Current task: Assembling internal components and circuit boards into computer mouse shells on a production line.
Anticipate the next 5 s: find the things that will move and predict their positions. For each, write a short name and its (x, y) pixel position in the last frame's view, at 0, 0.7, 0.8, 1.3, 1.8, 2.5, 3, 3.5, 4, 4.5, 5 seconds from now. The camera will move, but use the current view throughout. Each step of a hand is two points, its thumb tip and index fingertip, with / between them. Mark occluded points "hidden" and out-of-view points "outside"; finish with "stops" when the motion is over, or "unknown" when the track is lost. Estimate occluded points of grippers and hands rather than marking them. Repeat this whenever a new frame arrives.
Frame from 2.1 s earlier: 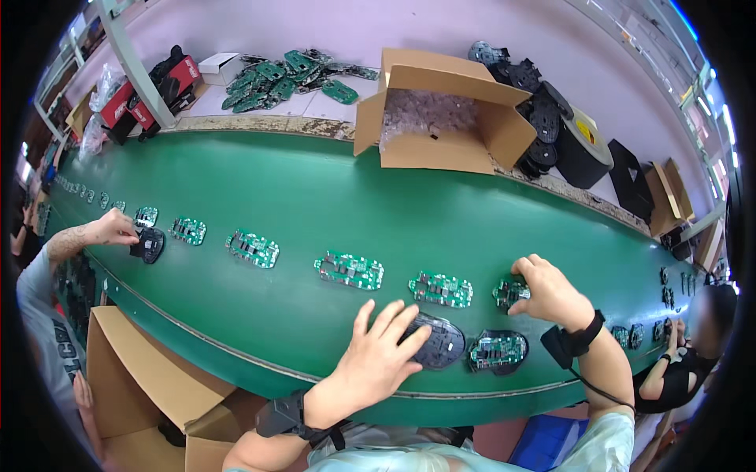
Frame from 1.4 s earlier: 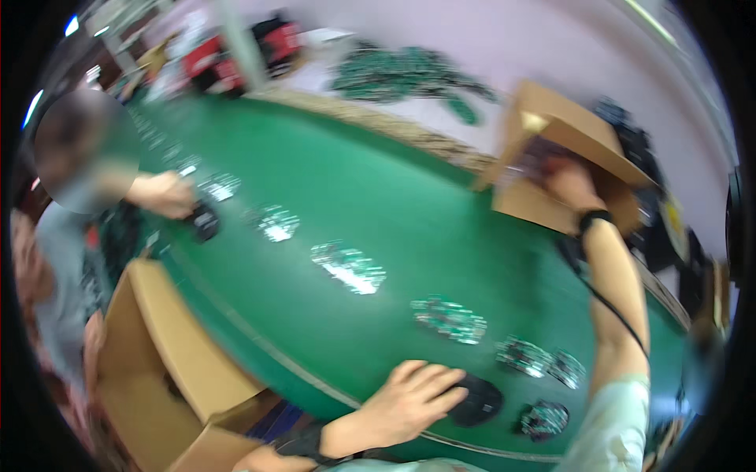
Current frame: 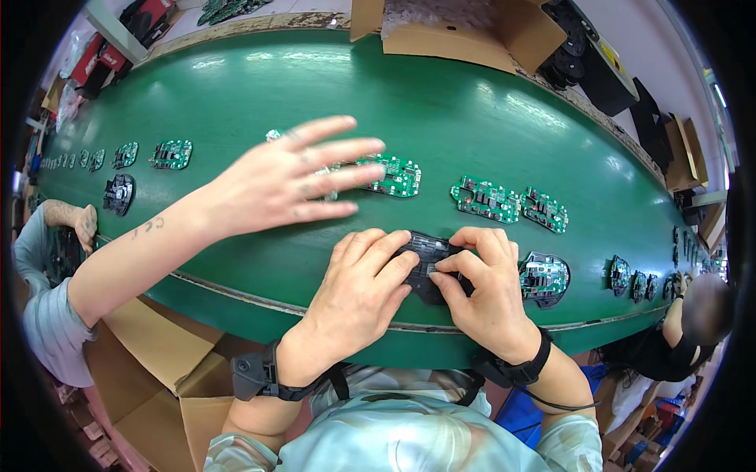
black mouse bottom shell: (432, 267) (454, 260) (455, 260) (446, 262) (420, 270) (410, 264) (420, 251) (445, 237) (465, 228) (497, 220) (512, 219)
green circuit board: (545, 210) (544, 204) (543, 205) (451, 164) (450, 277) (422, 272) (424, 263) (440, 253) (452, 247) (474, 236) (488, 235)
green circuit board: (486, 199) (486, 199) (486, 199) (381, 195) (384, 187) stops
small clear plastic lens: (430, 269) (451, 263) (452, 264) (444, 265) hidden hidden hidden hidden hidden hidden hidden
left hand: (399, 288)/(412, 254) (413, 286)/(430, 249) (413, 285)/(429, 250) (407, 290)/(420, 254) (391, 303)/(401, 244) (388, 301)/(403, 234) (398, 288)/(414, 224) (419, 268)/(432, 221) (439, 255)/(451, 213) (465, 246)/(473, 213) (476, 243)/(490, 217)
right hand: (439, 277)/(444, 266) (548, 221)/(550, 184) (545, 219)/(549, 182) (453, 177)/(464, 147) (450, 301)/(460, 267) (426, 297)/(429, 265) (430, 283)/(432, 249) (454, 274)/(460, 241) (472, 263)/(478, 236) (496, 255)/(502, 229) (506, 251)/(512, 228)

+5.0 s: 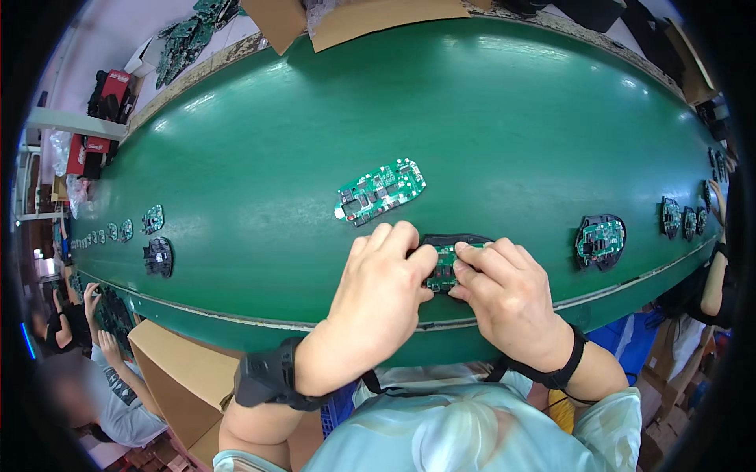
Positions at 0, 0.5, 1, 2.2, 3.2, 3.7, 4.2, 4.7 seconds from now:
black mouse bottom shell: (451, 264) (448, 252) (451, 255) (462, 293) (451, 326) (498, 312) stops
green circuit board: (448, 267) (451, 253) (454, 250) (462, 295) (484, 305) (495, 310) stops
green circuit board: (379, 191) (379, 191) (379, 191) (379, 191) (379, 191) (379, 191) (363, 237) (345, 264)
black mouse bottom shell: (158, 256) (158, 256) (158, 256) (158, 256) (158, 256) (158, 256) (158, 256) (168, 268)
left hand: (419, 291)/(427, 265) (442, 346)/(466, 329) (453, 334)/(468, 319) outside/(166, 471) (161, 461)/(155, 457) (161, 365)/(148, 361) (115, 406)/(108, 402) (99, 340)/(92, 330)
right hand: (459, 292)/(461, 268) (481, 347)/(480, 329) (503, 308)/(511, 298) (109, 108)/(120, 82) unknown

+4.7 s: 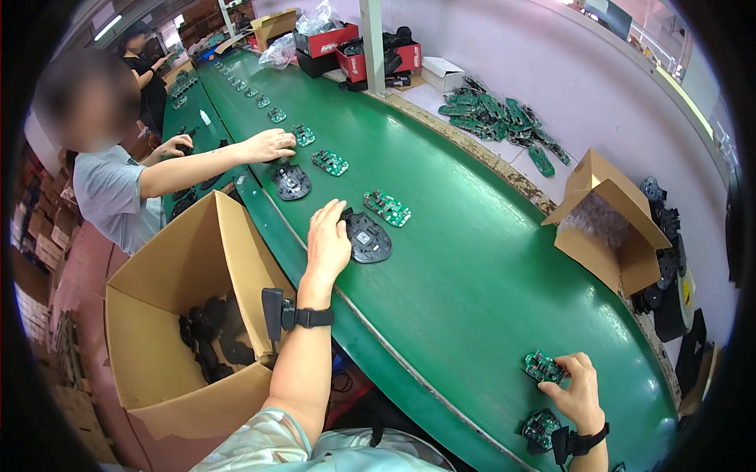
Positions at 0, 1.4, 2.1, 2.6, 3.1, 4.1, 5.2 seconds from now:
green circuit board: (543, 368) (502, 341) (520, 351) (520, 351) (504, 340) (520, 328) (495, 316)
black mouse bottom shell: (365, 237) (389, 253) (389, 253) (389, 253) (394, 255) (483, 327) (490, 320)
left hand: (338, 221)/(337, 200) (490, 286)/(488, 249) (599, 371)/(607, 336) (527, 303)/(537, 295) (388, 235)/(388, 215) (489, 305)/(496, 292) (500, 303)/(512, 281)
right hand: (540, 389)/(557, 364) (527, 342)/(542, 322) (599, 365)/(613, 363) (554, 369)/(561, 371) (505, 348)/(519, 319) (530, 330)/(537, 312) (516, 313)/(518, 297)

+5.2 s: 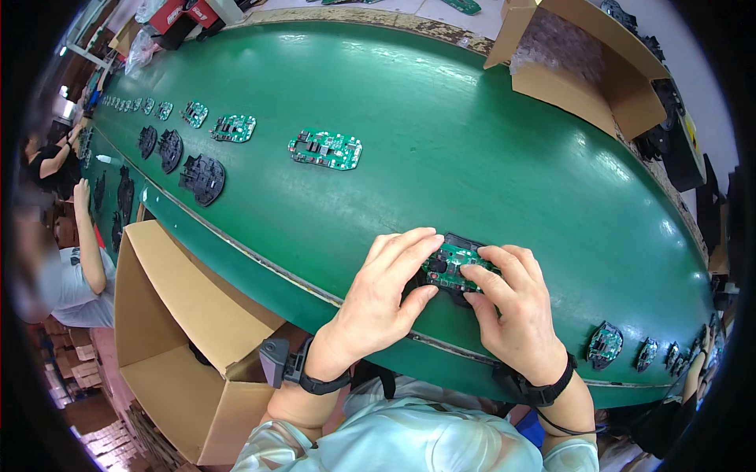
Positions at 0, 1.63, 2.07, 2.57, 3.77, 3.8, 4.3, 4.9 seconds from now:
green circuit board: (456, 268) (481, 256) (492, 270) (515, 271) (515, 272) (515, 271) (508, 272) (517, 276)
black mouse bottom shell: (454, 268) (482, 257) (489, 272) (512, 273) (512, 276) (512, 275) (507, 277) (517, 282)
left hand: (429, 287)/(441, 234) (533, 253)/(541, 221) (552, 299)/(571, 277) (568, 310)/(583, 294) (571, 307)/(588, 291) (571, 306)/(588, 290) (568, 309)/(587, 292) (613, 320)/(628, 302)
right hand: (474, 296)/(468, 268) (557, 262)/(562, 234) (569, 306)/(576, 282) (596, 303)/(599, 289) (594, 293)/(598, 280) (594, 291)/(597, 279) (595, 298)/(602, 279) (626, 302)/(635, 278)

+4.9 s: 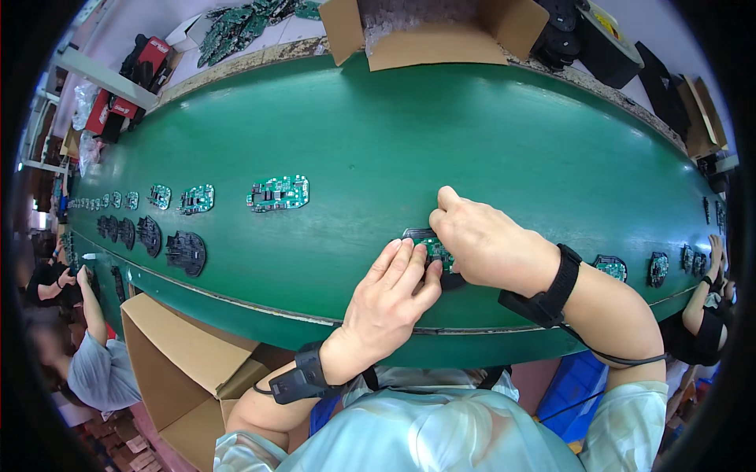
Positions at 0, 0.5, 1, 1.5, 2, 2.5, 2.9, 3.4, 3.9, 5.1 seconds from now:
green circuit board: (432, 251) (422, 320) (291, 256) (285, 188) (286, 140) (216, 189) (189, 235) (502, 279) stops
black mouse bottom shell: (433, 257) (420, 325) (291, 263) (284, 193) (286, 141) (215, 190) (189, 238) (503, 279) stops
cardboard box of clear plastic parts: (435, 26) (435, 26) (435, 26) (435, 26) (435, 26) (435, 26) (435, 26) (435, 26) (429, 7) (431, 15)
left hand: (417, 285)/(435, 263) (403, 357)/(409, 330) (285, 316)/(267, 290) (271, 243)/(260, 215) (261, 192)/(252, 164) (202, 240)/(199, 216) (185, 276)/(180, 259) (101, 271)/(92, 254) (220, 38)/(231, 9) outside
right hand: (456, 261)/(449, 235) (409, 149)/(422, 121) outside outside outside (250, 6)/(257, 2) (218, 67)/(220, 61) (194, 93)/(190, 93) (239, 32)/(226, 37) outside

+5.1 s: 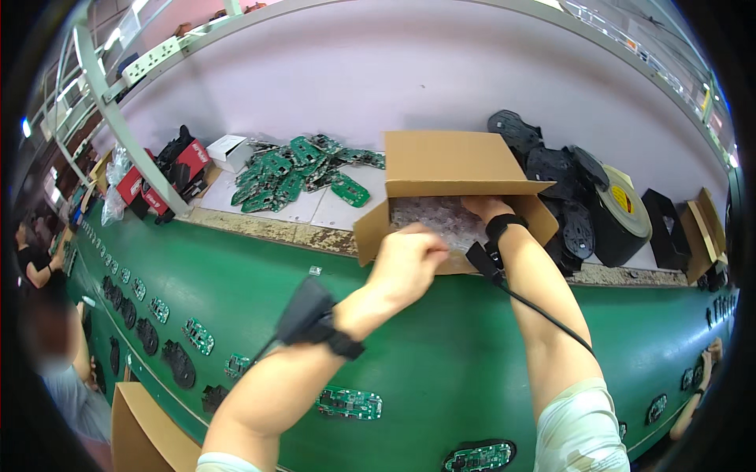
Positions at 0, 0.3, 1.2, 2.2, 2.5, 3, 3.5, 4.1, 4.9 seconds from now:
black mouse bottom shell: (215, 399) (215, 399) (215, 399) (215, 399) (215, 399) (296, 433) (403, 453) (402, 450) hidden
cardboard box of clear plastic parts: (456, 203) (458, 201) (469, 213) stops
small clear plastic lens: (314, 270) (314, 270) (332, 289) hidden hidden hidden hidden hidden hidden
left hand: (442, 251)/(443, 245) (404, 253)/(409, 238) (307, 298)/(302, 289) outside outside outside outside outside unknown
right hand: (453, 185)/(453, 170) (431, 201)/(434, 192) (451, 248)/(447, 237) (475, 351)/(480, 346) outside unknown

